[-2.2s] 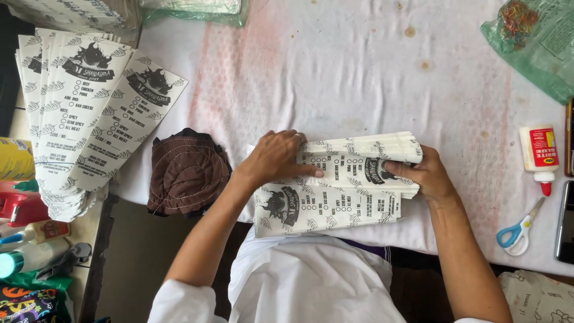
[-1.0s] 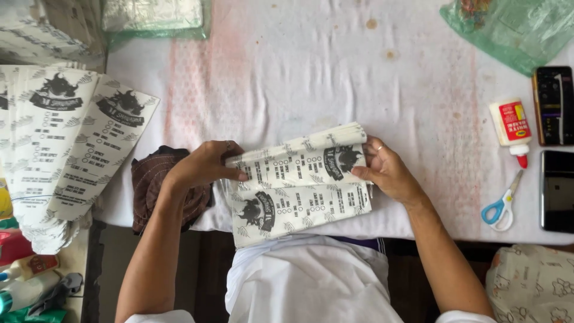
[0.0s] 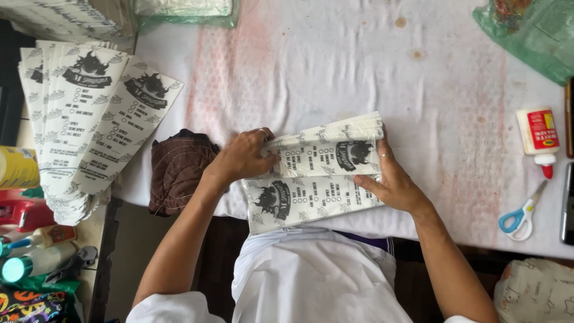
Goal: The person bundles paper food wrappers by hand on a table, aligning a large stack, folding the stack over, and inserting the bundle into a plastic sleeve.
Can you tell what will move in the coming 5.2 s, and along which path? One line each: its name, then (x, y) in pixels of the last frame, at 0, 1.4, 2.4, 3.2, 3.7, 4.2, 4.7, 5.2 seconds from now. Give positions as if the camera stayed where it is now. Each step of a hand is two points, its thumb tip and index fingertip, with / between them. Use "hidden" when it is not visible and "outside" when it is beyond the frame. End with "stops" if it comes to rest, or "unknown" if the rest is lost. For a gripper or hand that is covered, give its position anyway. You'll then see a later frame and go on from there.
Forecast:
stack of printed paper wrappers in clear plastic sleeve: (316, 175) (316, 172) (410, 137) (408, 136) (401, 101) (369, 138) (359, 146) (361, 147)
left hand: (276, 159)/(272, 142) (353, 148)/(352, 108) (383, 139)/(365, 98) (410, 141)/(437, 83) (352, 69)/(324, 67) (290, 119)/(282, 116) (307, 120)/(290, 114) (327, 121)/(316, 93)
right hand: (352, 178)/(376, 126) (361, 185)/(396, 156) (436, 184)/(495, 67) (443, 199)/(542, 90) (439, 147)/(464, 113) (423, 179)/(463, 159) (392, 154)/(429, 144) (401, 149)/(449, 125)

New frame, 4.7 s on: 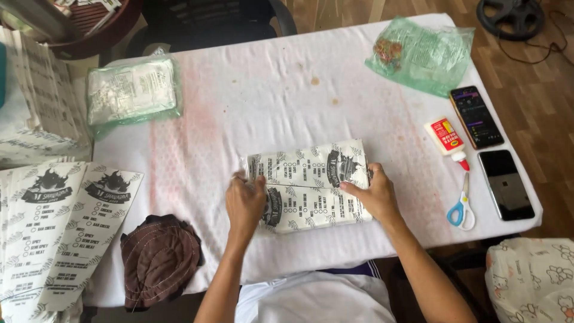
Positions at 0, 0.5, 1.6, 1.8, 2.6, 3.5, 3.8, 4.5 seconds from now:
stack of printed paper wrappers in clear plastic sleeve: (309, 186) (310, 187) (306, 193) (302, 202) (356, 200) (318, 226) (311, 229) (308, 221)
left hand: (258, 176)/(244, 175) (275, 173)/(261, 151) (259, 175)/(259, 159) (251, 192)/(253, 174) (288, 240)/(283, 215) (309, 243)/(290, 170) (291, 250)/(274, 172) (292, 210)/(281, 194)
right hand: (338, 185)/(367, 168) (341, 180)/(372, 151) (258, 253)/(249, 228) (257, 264)/(247, 245) (382, 199)/(391, 176) (314, 257)/(307, 188) (296, 233)/(306, 222) (304, 240)/(305, 240)

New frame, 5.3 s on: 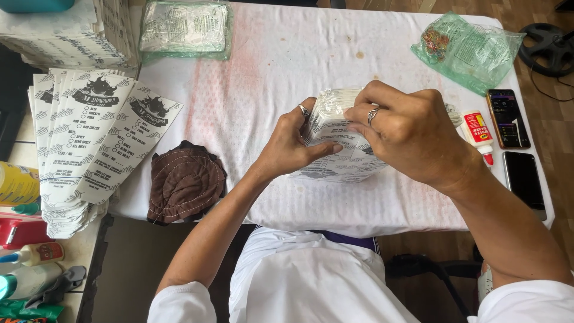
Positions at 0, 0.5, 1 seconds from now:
stack of printed paper wrappers in clear plastic sleeve: (350, 139) (356, 136) (383, 141)
left hand: (340, 147)/(333, 117) (352, 148)/(337, 112) (389, 152)/(390, 61)
right hand: (346, 118)/(349, 113) (357, 115)/(365, 100) (391, 137)/(402, 111)

